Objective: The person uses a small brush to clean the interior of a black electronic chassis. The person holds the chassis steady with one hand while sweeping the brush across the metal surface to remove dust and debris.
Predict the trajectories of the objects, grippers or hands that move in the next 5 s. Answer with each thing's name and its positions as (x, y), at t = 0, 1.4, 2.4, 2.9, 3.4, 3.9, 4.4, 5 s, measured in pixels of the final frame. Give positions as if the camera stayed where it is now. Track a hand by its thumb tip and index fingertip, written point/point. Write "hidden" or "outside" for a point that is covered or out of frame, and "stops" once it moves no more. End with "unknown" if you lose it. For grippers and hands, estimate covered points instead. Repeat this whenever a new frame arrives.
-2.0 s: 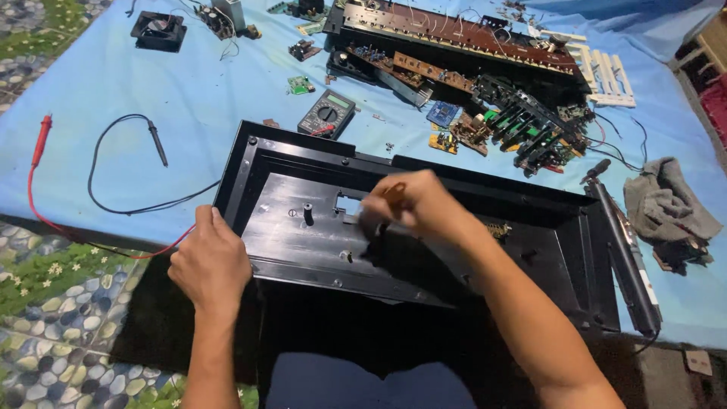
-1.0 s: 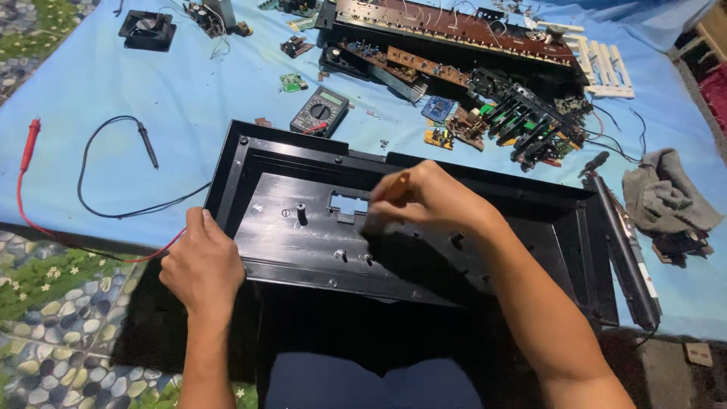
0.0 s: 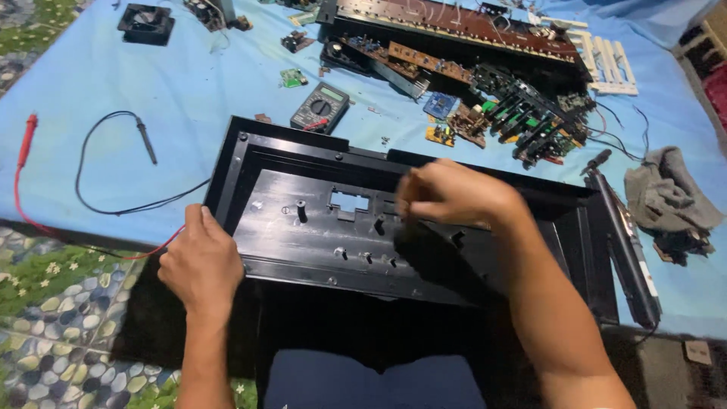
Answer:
small paintbrush with orange handle: (406, 207) (439, 184) (444, 176) (500, 190) (467, 184) (509, 195) (565, 214) (582, 220)
right hand: (404, 214)/(404, 213) (440, 198)/(438, 190) (437, 182)/(431, 180) (500, 197)/(490, 193) (469, 197)/(466, 195) (507, 197)/(496, 196) (555, 207)/(555, 215) (580, 211)/(575, 224)

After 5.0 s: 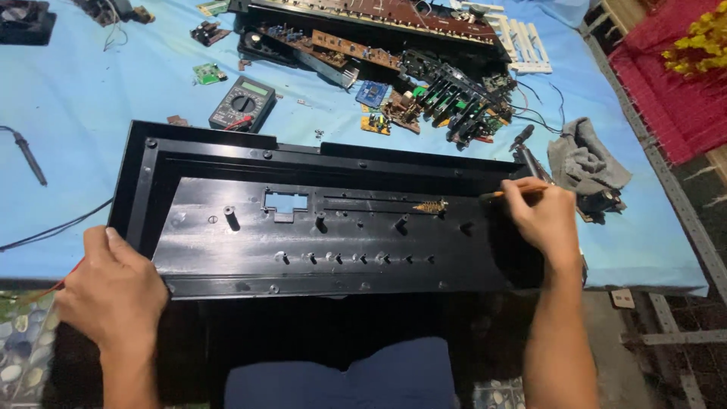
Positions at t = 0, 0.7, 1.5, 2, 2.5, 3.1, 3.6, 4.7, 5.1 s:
small paintbrush with orange handle: (511, 192) (499, 186) (464, 165) (411, 168) (373, 161) (329, 166) (330, 168) (414, 192) (514, 200)
right hand: (508, 184)/(505, 197) (491, 179)/(490, 189) (460, 151)/(471, 177) (395, 163)/(403, 181) (360, 152)/(368, 166) (316, 163)/(321, 176) (320, 158)/(318, 170) (408, 187)/(400, 195) (509, 191)/(504, 202)

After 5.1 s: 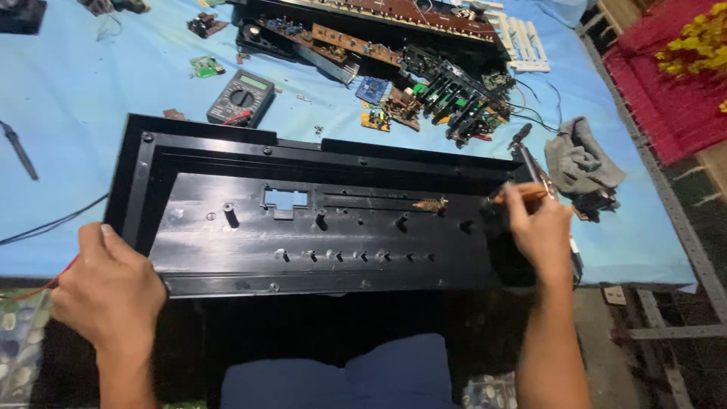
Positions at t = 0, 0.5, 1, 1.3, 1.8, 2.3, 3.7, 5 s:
small paintbrush with orange handle: (513, 197) (498, 238) (495, 240) (455, 246) (408, 250) (360, 243) (267, 206) (216, 151)
right hand: (509, 187)/(503, 199) (484, 231)/(485, 242) (486, 235)/(480, 240) (451, 240)/(437, 249) (400, 255)/(398, 262) (355, 243)/(346, 247) (249, 210)/(264, 219) (192, 150)/(216, 163)

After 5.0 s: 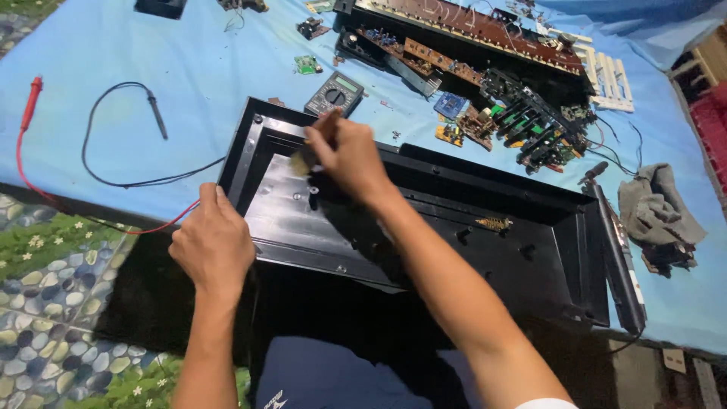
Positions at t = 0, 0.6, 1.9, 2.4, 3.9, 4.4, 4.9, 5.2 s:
small paintbrush with orange handle: (316, 140) (402, 158) (363, 165) (357, 190) (399, 196) (403, 173) (411, 185) (419, 157)
right hand: (298, 135)/(313, 150) (391, 152)/(393, 169) (342, 163)/(354, 185) (342, 191)/(359, 205) (380, 201)/(383, 210) (390, 174)/(401, 186) (396, 193)/(393, 197) (406, 155)/(408, 161)

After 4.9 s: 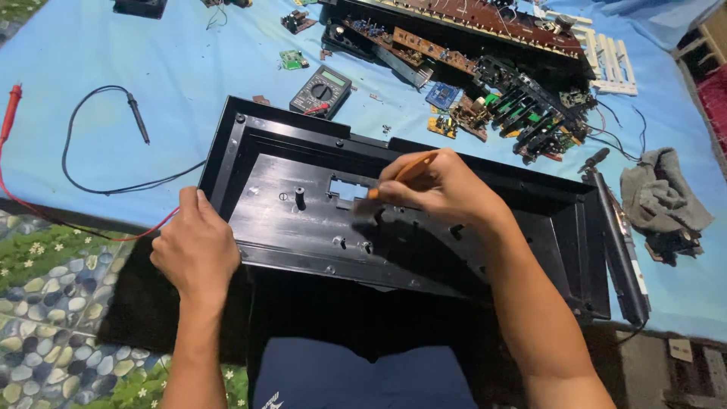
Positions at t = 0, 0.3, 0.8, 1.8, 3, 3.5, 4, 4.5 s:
small paintbrush with orange handle: (394, 182) (403, 152) (380, 172) (384, 163) (418, 162) (403, 169) (426, 172) (466, 171)
right hand: (379, 190)/(376, 195) (389, 150)/(392, 156) (364, 176)/(383, 191) (376, 159)/(388, 174) (421, 169)/(415, 165) (392, 167)/(394, 176) (428, 187)/(420, 176) (454, 159)/(455, 166)

